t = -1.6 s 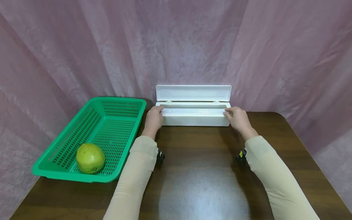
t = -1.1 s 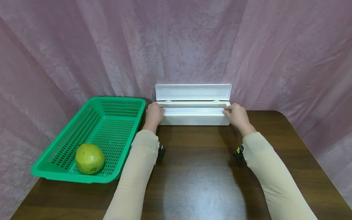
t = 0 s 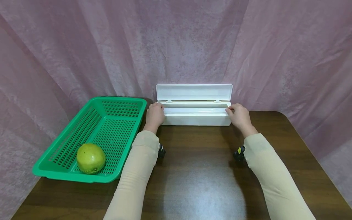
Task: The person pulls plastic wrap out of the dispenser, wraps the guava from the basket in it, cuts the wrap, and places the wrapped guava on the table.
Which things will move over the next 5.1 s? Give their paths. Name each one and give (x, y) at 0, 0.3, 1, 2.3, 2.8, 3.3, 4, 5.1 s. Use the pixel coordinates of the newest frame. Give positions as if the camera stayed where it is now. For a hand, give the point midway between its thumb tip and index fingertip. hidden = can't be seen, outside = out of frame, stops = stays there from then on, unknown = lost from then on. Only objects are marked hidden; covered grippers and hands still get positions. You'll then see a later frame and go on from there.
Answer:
right hand: (225, 109) (226, 110) (226, 110) (229, 109) (229, 108) (229, 107) stops

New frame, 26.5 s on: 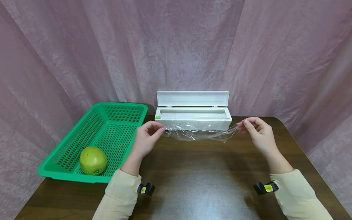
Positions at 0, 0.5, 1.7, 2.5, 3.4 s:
clear plastic wrap: (198, 130) (198, 133) (197, 137) (196, 142) (195, 147)
left hand: (163, 128) (162, 131) (162, 142) (162, 152) (162, 163)
right hand: (241, 122) (238, 128) (237, 140) (233, 152) (233, 164)

